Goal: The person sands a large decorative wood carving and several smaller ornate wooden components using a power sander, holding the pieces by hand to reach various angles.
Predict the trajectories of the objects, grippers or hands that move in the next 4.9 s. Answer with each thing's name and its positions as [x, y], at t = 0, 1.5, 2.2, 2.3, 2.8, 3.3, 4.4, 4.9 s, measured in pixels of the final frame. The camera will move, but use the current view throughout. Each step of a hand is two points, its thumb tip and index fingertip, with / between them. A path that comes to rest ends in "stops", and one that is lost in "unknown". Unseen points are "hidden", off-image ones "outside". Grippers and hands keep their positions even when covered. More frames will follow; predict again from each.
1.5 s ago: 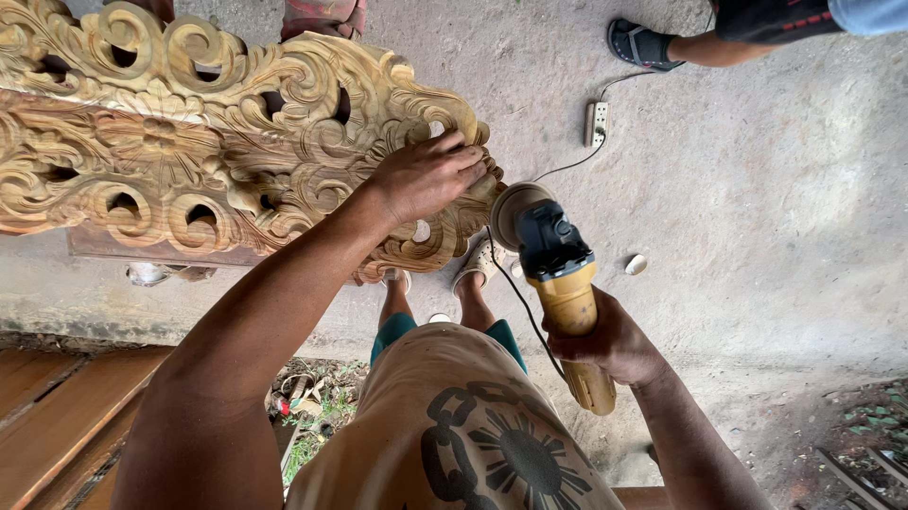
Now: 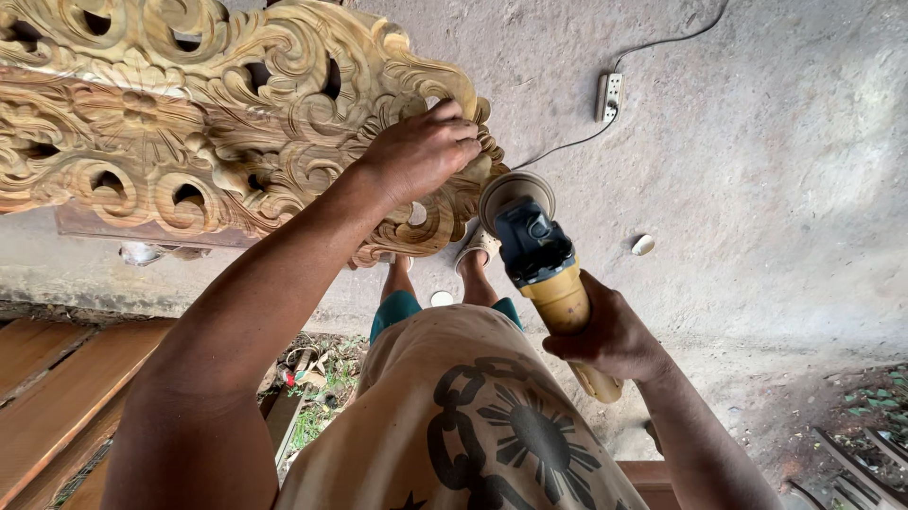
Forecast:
yellow and black angle grinder sander: [550, 283] [571, 263] [555, 283] [569, 265] [578, 280] [544, 284] [588, 247] [555, 273]
small turned wooden finial: [475, 162] [475, 165] [478, 162] [475, 162] [449, 166] [458, 163] stops
left hand: [451, 157]/[469, 152] [445, 158]/[460, 154] [450, 158]/[464, 150] [446, 157]/[472, 147] [423, 156]/[446, 150] [430, 157]/[457, 150] [431, 156]/[452, 151] [438, 159]/[455, 160]
right hand: [548, 344]/[550, 290] [558, 330]/[556, 293] [550, 342]/[552, 291] [558, 332]/[556, 296] [565, 344]/[566, 303] [543, 347]/[541, 292] [589, 323]/[571, 284] [553, 340]/[545, 292]

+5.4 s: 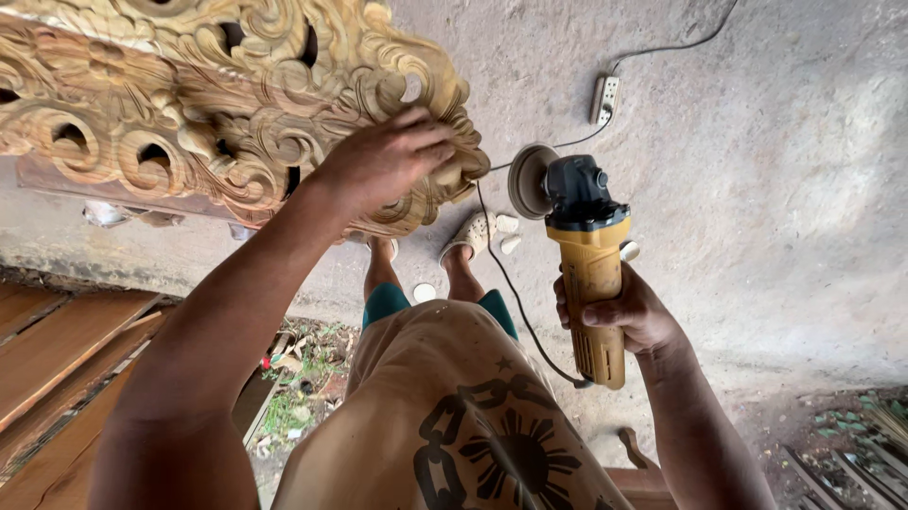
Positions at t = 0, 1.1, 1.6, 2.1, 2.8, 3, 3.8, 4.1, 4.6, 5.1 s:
yellow and black angle grinder sander: [589, 248] [560, 261] [528, 292] [611, 253] [583, 275] [568, 284] [583, 261] [588, 281] [567, 289] [606, 275]
small turned wooden finial: [454, 159] [457, 172] [457, 171] [443, 164] [455, 163] [465, 164] [479, 170] [482, 168] [481, 171] [484, 177]
left hand: [410, 161]/[444, 152] [432, 160]/[454, 155] [430, 159]/[452, 156] [436, 154]/[445, 142] [422, 155]/[448, 140] [421, 161]/[430, 157] [450, 161]/[472, 153] [443, 164]/[471, 153] [454, 161]/[476, 149] [452, 165]/[486, 155]
right hand: [585, 319]/[565, 274] [559, 329]/[543, 286] [529, 357]/[526, 299] [596, 322]/[580, 272] [567, 343]/[567, 304] [555, 346]/[558, 302] [581, 329]/[562, 288] [573, 347]/[571, 307] [549, 346]/[557, 304] [589, 343]/[578, 301]

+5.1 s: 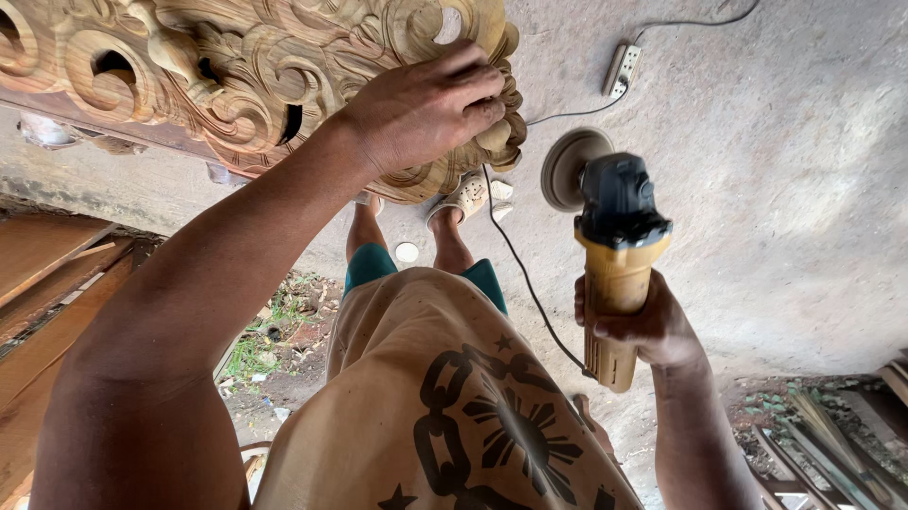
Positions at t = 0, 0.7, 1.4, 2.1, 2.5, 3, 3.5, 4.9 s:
yellow and black angle grinder sander: [621, 255] [587, 254] [561, 274] [667, 215] [716, 148] [687, 189] [692, 218] [698, 239]
small turned wooden finial: [490, 130] [487, 126] [485, 123] [477, 122] [621, 265] [592, 301] [243, 131] [284, 111]
left hand: [453, 113]/[494, 103] [459, 111]/[491, 97] [456, 109]/[488, 101] [469, 143]/[460, 114] [592, 279]/[634, 283] [580, 324]/[620, 331] [253, 137]/[250, 112] [278, 123]/[297, 109]
right hand: [597, 329]/[587, 281] [576, 325]/[564, 288] [549, 333]/[555, 291] [628, 284]/[628, 228] [675, 198]/[663, 178] [652, 214]/[637, 201] [667, 235]/[666, 217] [656, 258]/[659, 240]

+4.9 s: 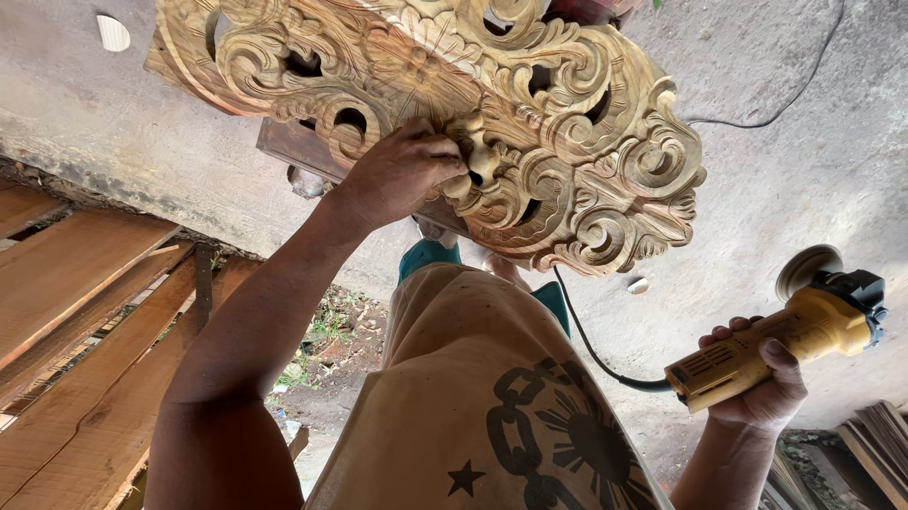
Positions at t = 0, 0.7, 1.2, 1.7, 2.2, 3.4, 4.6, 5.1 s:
yellow and black angle grinder sander: [802, 333] [822, 304] [885, 256] [887, 230] [870, 219] [803, 261] [774, 244] [722, 273]
small turned wooden finial: [454, 177] [570, 190] [594, 157] [662, 166] [662, 166] [659, 152] [653, 147] [651, 146]
left hand: [436, 183]/[457, 174] [548, 196]/[577, 181] [565, 171]/[593, 140] [750, 390]/[797, 341] [722, 281]/[721, 246] [659, 130]/[655, 110] stops
right hand: [763, 343]/[762, 328] [770, 325]/[775, 294] [834, 291]/[832, 259] [843, 266]/[829, 230] [831, 260]/[828, 215] [788, 328]/[777, 285] [776, 313]/[742, 265] [725, 334]/[716, 282]

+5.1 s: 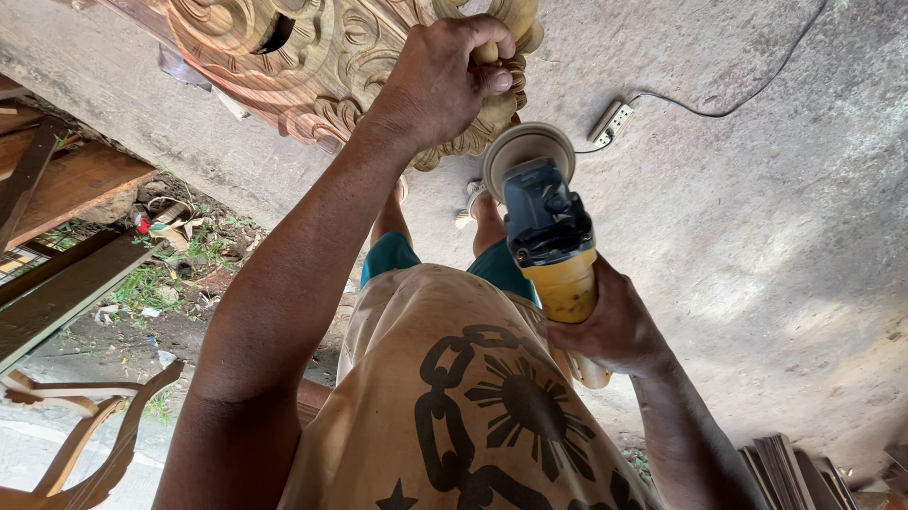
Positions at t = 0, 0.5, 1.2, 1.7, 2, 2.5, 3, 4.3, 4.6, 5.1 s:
yellow and black angle grinder sander: [558, 262] [600, 234] [551, 270] [592, 245] [605, 256] [567, 261] [667, 239] [642, 257] [664, 256] [625, 261]
small turned wooden finial: [495, 96] [492, 101] [487, 104] [483, 105] [483, 102] [486, 102] [480, 77] [534, 79] [530, 58] [542, 59]
left hand: [513, 80]/[509, 55] [502, 78]/[512, 60] [501, 79]/[493, 62] [493, 81]/[488, 63] [498, 74]/[486, 42] [498, 79]/[489, 47] [468, 44]/[480, 18] [544, 52]/[557, 5] [539, 19]/outside [555, 23]/outside
right hand: [544, 328]/[551, 271] [588, 312]/[565, 254] [538, 333]/[548, 266] [573, 318]/[556, 260] [578, 331]/[575, 286] [548, 332]/[548, 291] [628, 320]/[621, 252] [620, 342]/[597, 263] [625, 338]/[617, 272] [590, 341]/[591, 277]

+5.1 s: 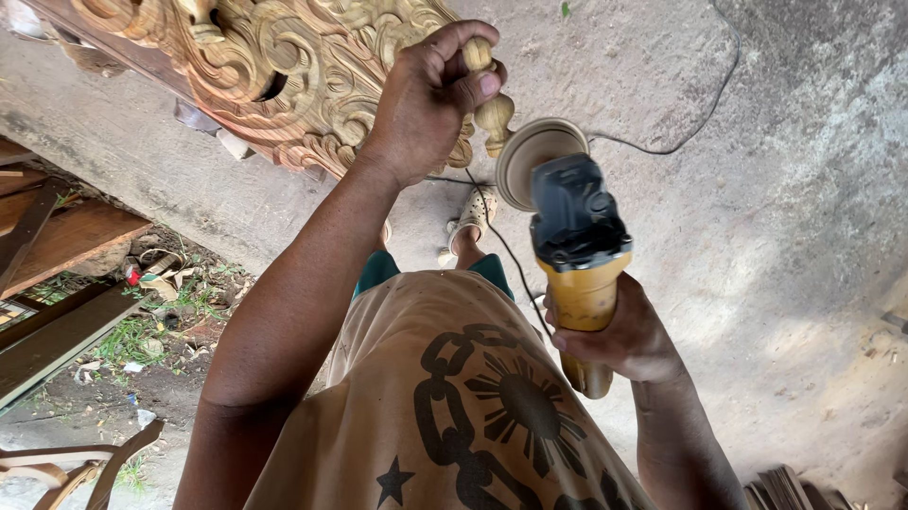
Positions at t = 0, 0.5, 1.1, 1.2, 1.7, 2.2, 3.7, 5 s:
yellow and black angle grinder sander: [582, 266] [625, 243] [573, 260] [581, 257] [621, 245] [619, 260] [563, 274] [577, 266]
small turned wooden finial: [490, 102] [469, 92] [477, 96] [478, 98] [465, 95] [471, 82] [480, 99] [472, 90]
left hand: [497, 75]/[501, 40] [464, 60]/[475, 21] [478, 74]/[486, 25] [476, 77]/[485, 28] [452, 68]/[455, 23] [457, 46]/[468, 24] [487, 76]/[481, 28] [470, 66]/[475, 5]
right hand: [559, 340]/[555, 284] [611, 327]/[586, 263] [550, 333]/[546, 274] [567, 336]/[551, 277] [607, 320]/[584, 255] [593, 342]/[580, 275] [548, 341]/[553, 285] [549, 340]/[550, 286]

